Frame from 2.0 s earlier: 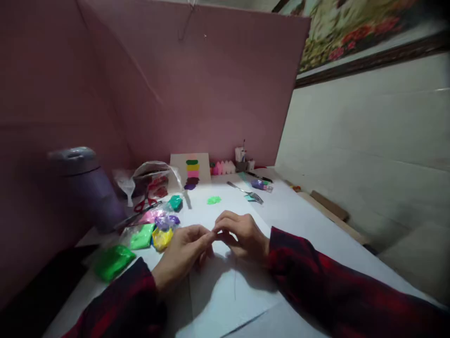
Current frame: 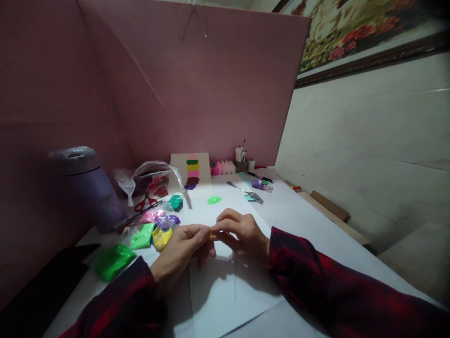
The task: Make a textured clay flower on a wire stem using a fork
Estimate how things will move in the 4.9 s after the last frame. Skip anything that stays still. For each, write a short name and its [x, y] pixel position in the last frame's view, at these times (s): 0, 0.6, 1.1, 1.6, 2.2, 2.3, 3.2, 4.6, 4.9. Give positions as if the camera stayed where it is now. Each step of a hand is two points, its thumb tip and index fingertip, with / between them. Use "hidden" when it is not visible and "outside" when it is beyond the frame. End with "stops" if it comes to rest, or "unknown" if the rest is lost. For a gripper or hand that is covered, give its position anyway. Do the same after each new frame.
left hand: [215, 227]/[215, 246] [219, 235]/[212, 245] [217, 233]/[215, 234] [217, 231]/[211, 241] stops

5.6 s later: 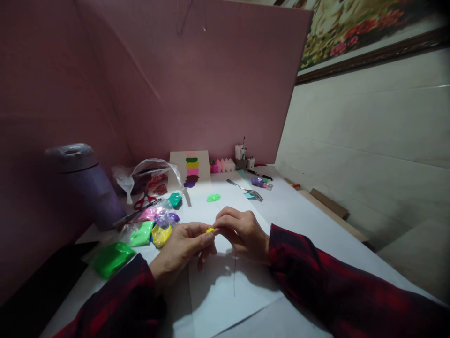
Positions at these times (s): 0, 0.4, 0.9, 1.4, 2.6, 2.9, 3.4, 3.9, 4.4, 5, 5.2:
left hand: [221, 234]/[216, 244] [217, 228]/[212, 241] [219, 229]/[215, 242] [216, 229]/[215, 238] [211, 221]/[214, 236] [214, 226]/[216, 234] [216, 229]/[210, 237] [216, 228]/[210, 231] [214, 223]/[209, 235] [212, 224]/[212, 224] [218, 234]/[213, 225]
right hand: [217, 229]/[213, 231] [215, 231]/[212, 230] [217, 233]/[211, 233] [220, 231]/[211, 230] [216, 232]/[211, 226] [216, 231]/[212, 227] [218, 232]/[210, 228] [222, 221]/[214, 218] [223, 218]/[216, 216] [228, 210]/[223, 210] [228, 210]/[222, 210]

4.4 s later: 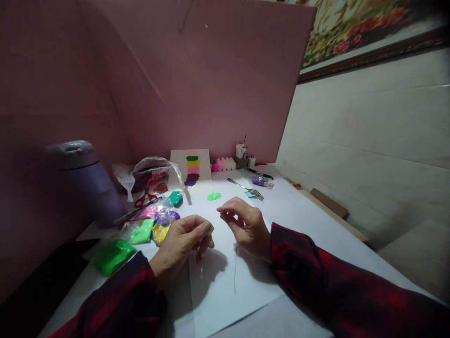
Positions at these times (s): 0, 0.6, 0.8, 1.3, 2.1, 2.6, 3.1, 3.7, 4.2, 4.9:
left hand: [215, 221]/[209, 233] [213, 222]/[213, 222] [219, 232]/[213, 223] [216, 223]/[210, 233] [216, 221]/[210, 232] [211, 219]/[217, 219] [215, 228]/[213, 230] [215, 225]/[216, 226] stops
right hand: [224, 216]/[217, 214] [229, 208]/[224, 208] [229, 208]/[223, 208] [229, 208]/[223, 209] [226, 211]/[219, 212] stops

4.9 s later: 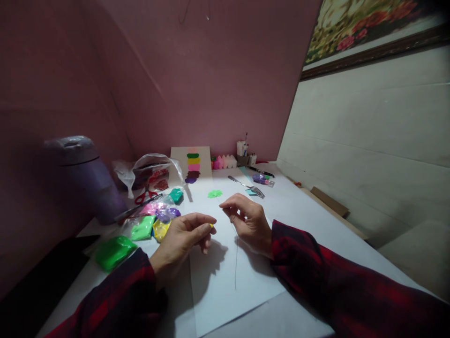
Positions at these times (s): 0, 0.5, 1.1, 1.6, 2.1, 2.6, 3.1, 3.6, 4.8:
left hand: [217, 225]/[215, 222] [217, 223]/[211, 226] [217, 223]/[214, 217] [214, 217]/[216, 229] [214, 214]/[215, 231] [211, 212]/[211, 235] [215, 217]/[213, 233] [214, 215]/[212, 232] [214, 217]/[219, 223]

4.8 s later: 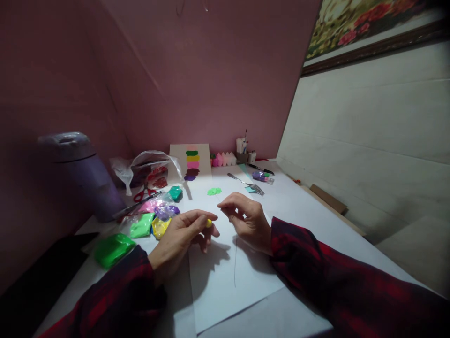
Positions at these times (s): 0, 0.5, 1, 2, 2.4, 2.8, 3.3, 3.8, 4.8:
left hand: [213, 214]/[218, 221] [212, 212]/[217, 225] [212, 210]/[215, 223] [212, 212]/[208, 227] [219, 228]/[210, 221] [217, 223]/[214, 219] [218, 223]/[213, 218] [219, 226]/[212, 219] [215, 219]/[213, 219]
right hand: [226, 209]/[218, 211] [226, 209]/[218, 212] [225, 209]/[217, 212] [217, 233]/[215, 236] stops

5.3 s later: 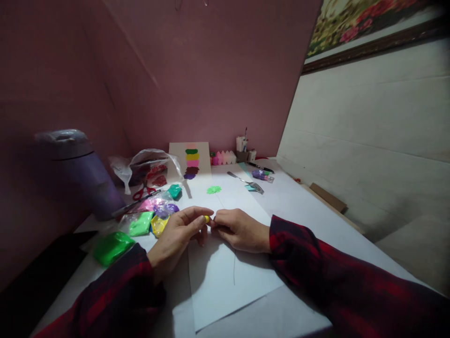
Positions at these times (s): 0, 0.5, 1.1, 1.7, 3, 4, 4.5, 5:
left hand: [213, 216]/[213, 216] [214, 217]/[212, 214] [217, 224]/[213, 216] [217, 223]/[212, 217] [210, 209]/[208, 226] [215, 216]/[208, 223] stops
right hand: [216, 231]/[215, 237] [226, 195]/[226, 202] [220, 209]/[218, 213] [220, 211]/[218, 215] [218, 212]/[216, 216] stops

